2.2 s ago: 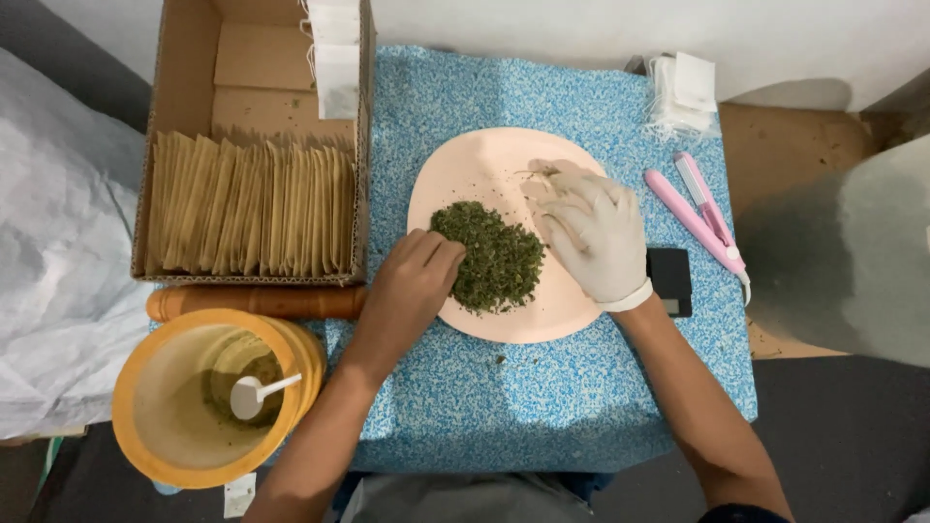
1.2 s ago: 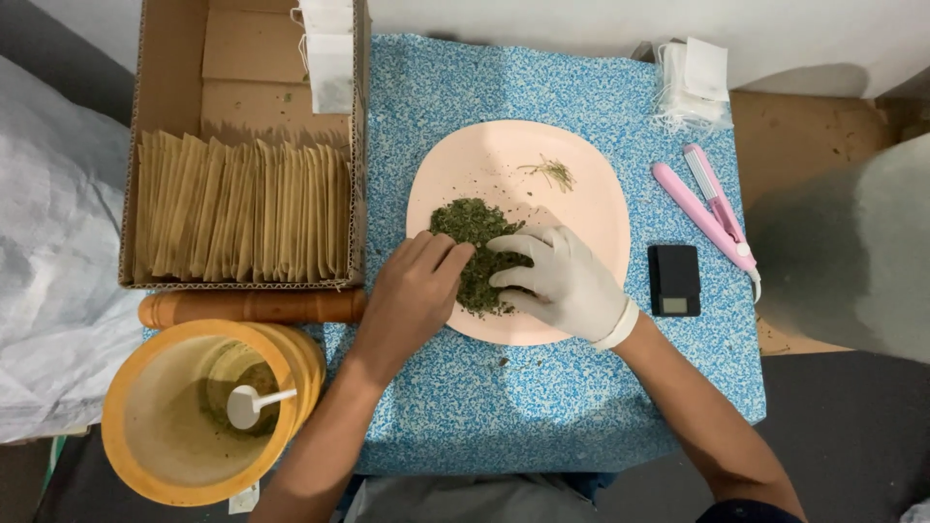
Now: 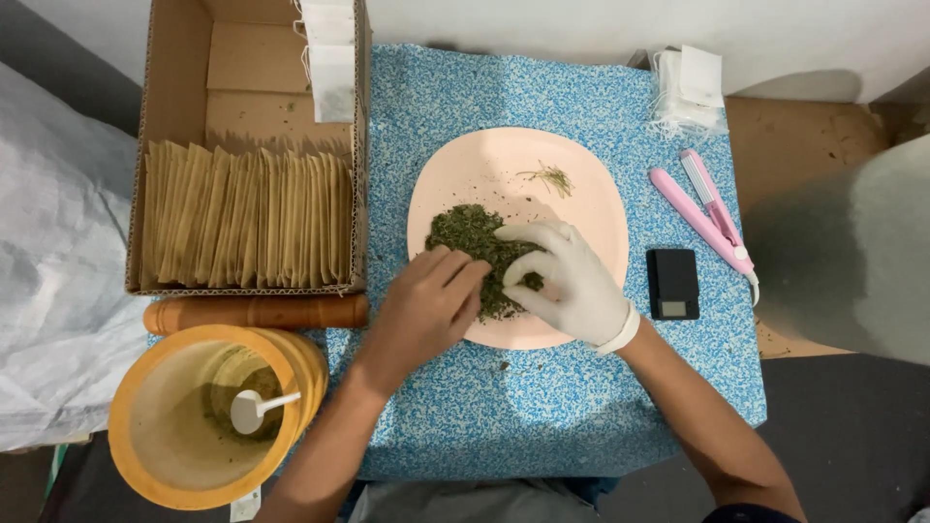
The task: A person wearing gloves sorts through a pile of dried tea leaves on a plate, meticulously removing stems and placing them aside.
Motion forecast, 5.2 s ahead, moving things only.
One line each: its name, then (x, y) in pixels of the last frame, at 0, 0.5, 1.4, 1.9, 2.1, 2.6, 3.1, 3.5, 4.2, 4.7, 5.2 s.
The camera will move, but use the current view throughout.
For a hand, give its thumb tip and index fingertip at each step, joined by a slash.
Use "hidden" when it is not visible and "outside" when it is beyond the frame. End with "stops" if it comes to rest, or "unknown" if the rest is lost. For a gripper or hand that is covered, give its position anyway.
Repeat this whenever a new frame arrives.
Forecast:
left hand: (479, 285)/(490, 279) (500, 289)/(501, 284) (489, 279)/(483, 287) (492, 284)/(486, 288) (491, 281)/(487, 286) (494, 285)/(490, 288) (493, 285)/(487, 288) (495, 285)/(487, 287) (459, 282)/(474, 276) (466, 283)/(475, 283) (469, 284)/(476, 284)
right hand: (506, 287)/(506, 284) (504, 282)/(506, 270) (509, 264)/(508, 257) (502, 276)/(501, 271) (514, 258)/(513, 255) (577, 188)/(581, 191) (574, 187)/(575, 185) (572, 182)/(575, 179) (515, 272)/(520, 267) stops

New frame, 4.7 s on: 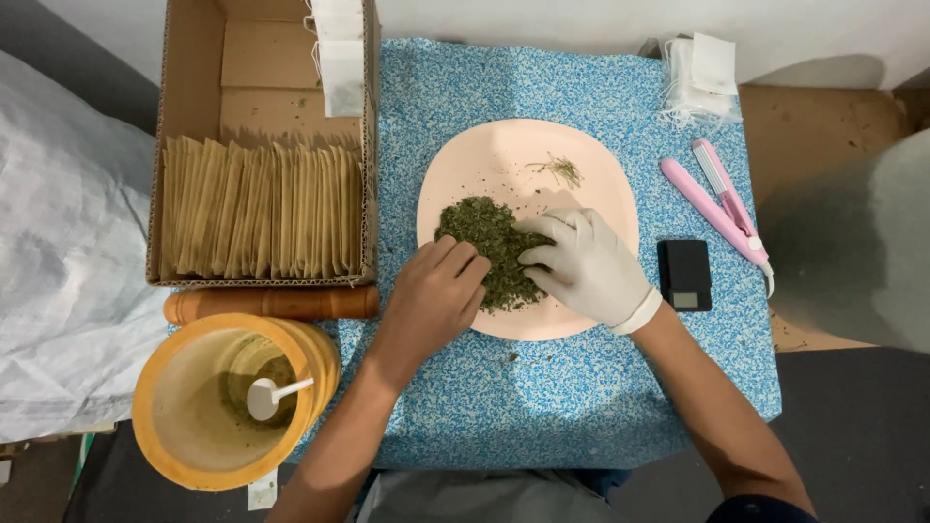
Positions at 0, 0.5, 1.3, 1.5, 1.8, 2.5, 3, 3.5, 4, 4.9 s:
thin tea stem: hidden hidden hidden hidden hidden (509, 275) (508, 273) (536, 232) (562, 169) hidden
left hand: (475, 275)/(484, 274) (478, 275)/(485, 275) (502, 282)/(500, 284) (502, 282)/(495, 283) (497, 279)/(492, 283) (512, 287)/(506, 291) (507, 283)/(500, 285) (511, 285)/(505, 290) stops
right hand: (525, 266)/(528, 259) (524, 267)/(526, 263) (509, 278)/(512, 273) (511, 276)/(513, 273) (512, 275)/(514, 268) (510, 272)/(513, 268) (514, 269)/(516, 263) (535, 234)/(536, 232) (567, 172)/(565, 168) (522, 261)/(513, 258)

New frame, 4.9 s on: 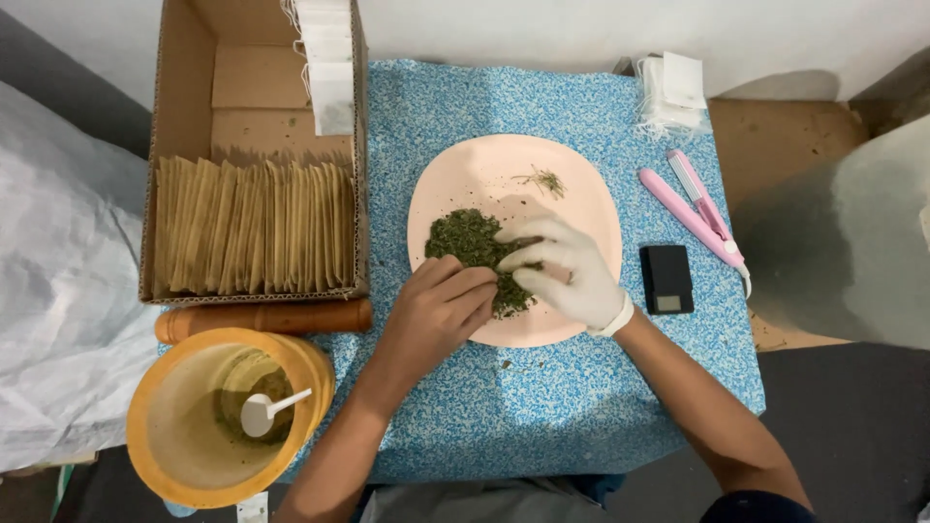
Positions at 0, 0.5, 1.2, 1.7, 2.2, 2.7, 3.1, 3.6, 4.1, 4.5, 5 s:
thin tea stem: hidden (498, 281) (508, 265) (560, 181) hidden hidden hidden hidden hidden hidden hidden
left hand: (501, 292)/(498, 294) (503, 289)/(499, 294) (496, 283)/(496, 289) (499, 287)/(498, 291) (503, 289)/(498, 287) (491, 278)/(496, 275) (493, 281)/(499, 280) (497, 280)/(496, 279) (485, 279)/(490, 275) (482, 279)/(488, 277) (464, 271)/(476, 260)
right hand: (511, 269)/(502, 266) (498, 282)/(496, 273) (504, 265)/(507, 258) (570, 177)/(572, 175) (570, 183)/(572, 175) (501, 272)/(499, 265) (501, 270)/(500, 269) (526, 238)/(526, 238) (570, 171)/(572, 173) (568, 180)/(570, 176) (564, 189)/(565, 179)

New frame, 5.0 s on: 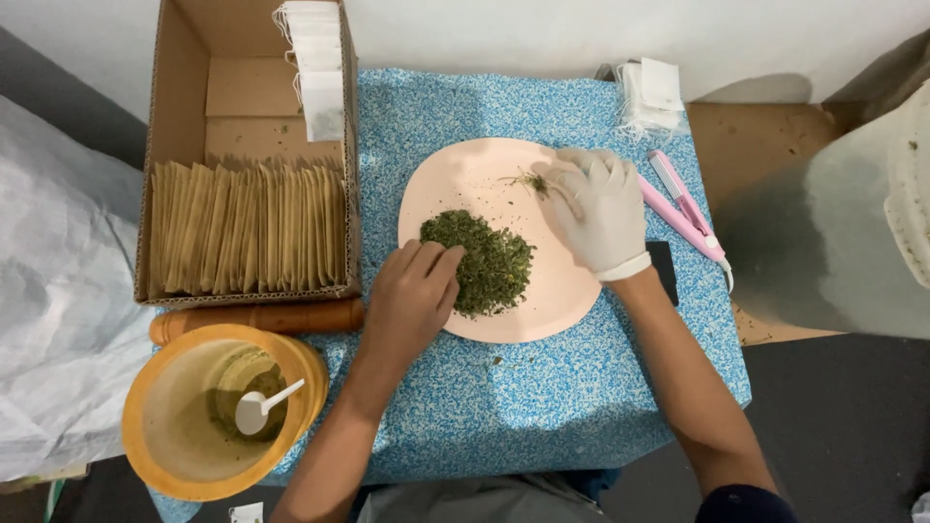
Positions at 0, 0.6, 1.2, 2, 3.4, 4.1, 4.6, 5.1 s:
left hand: (452, 267)/(463, 257) (458, 274)/(469, 268) (463, 273)/(471, 272) (466, 274)/(470, 273) (473, 274)/(475, 278) (471, 272)/(473, 267) (469, 263)/(468, 256) (447, 249)/(451, 242)
right hand: (547, 188)/(548, 179) (484, 269)/(482, 260) (485, 268)/(484, 258) (489, 262)/(492, 254) (551, 185)/(554, 182) (496, 250)/(495, 242) (499, 236)/(494, 221) (519, 224)/(515, 221)

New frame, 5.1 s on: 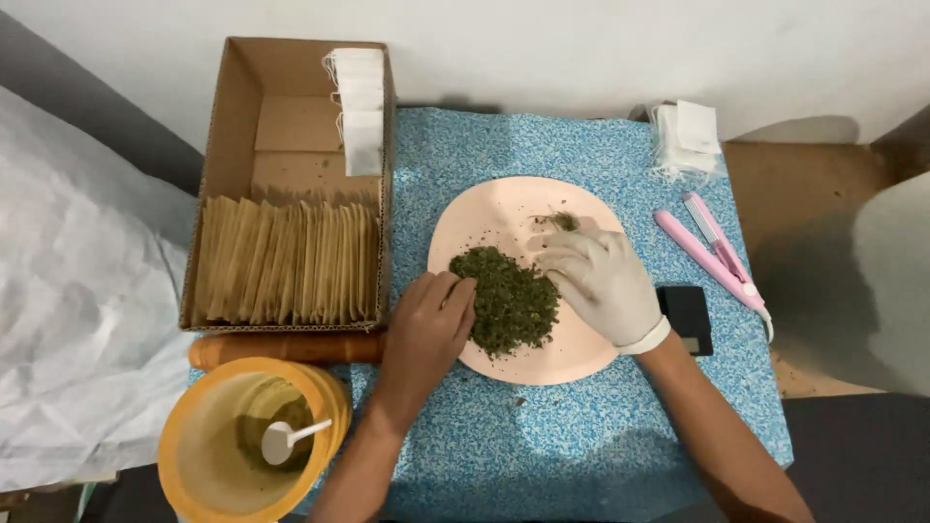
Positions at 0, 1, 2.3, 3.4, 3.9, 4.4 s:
left hand: (473, 295)/(478, 289) (469, 302)/(478, 297) (476, 299)/(477, 303) (493, 310)/(494, 308) stops
right hand: (546, 269)/(542, 266) (504, 288)/(497, 279) (509, 293)/(502, 283) (511, 301)/(510, 293) (514, 297)/(511, 294) (572, 238)/(575, 240)

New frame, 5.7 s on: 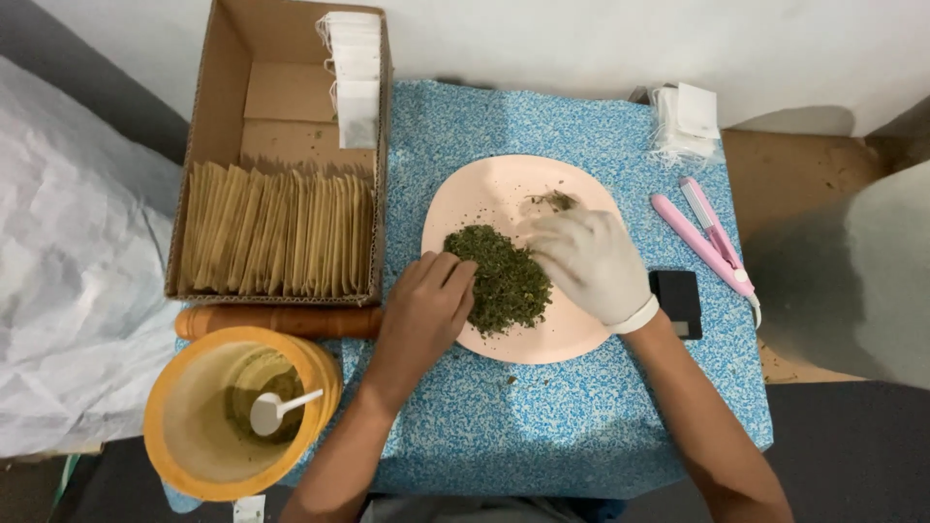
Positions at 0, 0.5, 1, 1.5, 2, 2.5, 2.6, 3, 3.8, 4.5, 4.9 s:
pile of dried green tea leaves: (500, 278) (500, 278) (481, 276) (481, 270) stops
thin tea stem: hidden hidden hidden hidden (494, 289) (492, 285) (493, 281) (496, 285) (497, 287) (498, 286) (529, 250)
left hand: (473, 282)/(476, 275) (476, 283)/(478, 283) (452, 275)/(464, 262) (459, 284)/(471, 275) (489, 292)/(492, 290) (483, 287)/(490, 289) (482, 283)/(487, 286) (492, 292)/(498, 292) stops
right hand: (530, 249)/(528, 247) (502, 274)/(497, 265) (478, 317)/(486, 301) (482, 305)/(487, 299) (495, 290)/(494, 286) (498, 286)/(497, 282) (500, 281)/(500, 277) (499, 285)/(498, 281) (501, 287)/(494, 278) (504, 286)/(502, 281) (534, 246)/(533, 247)

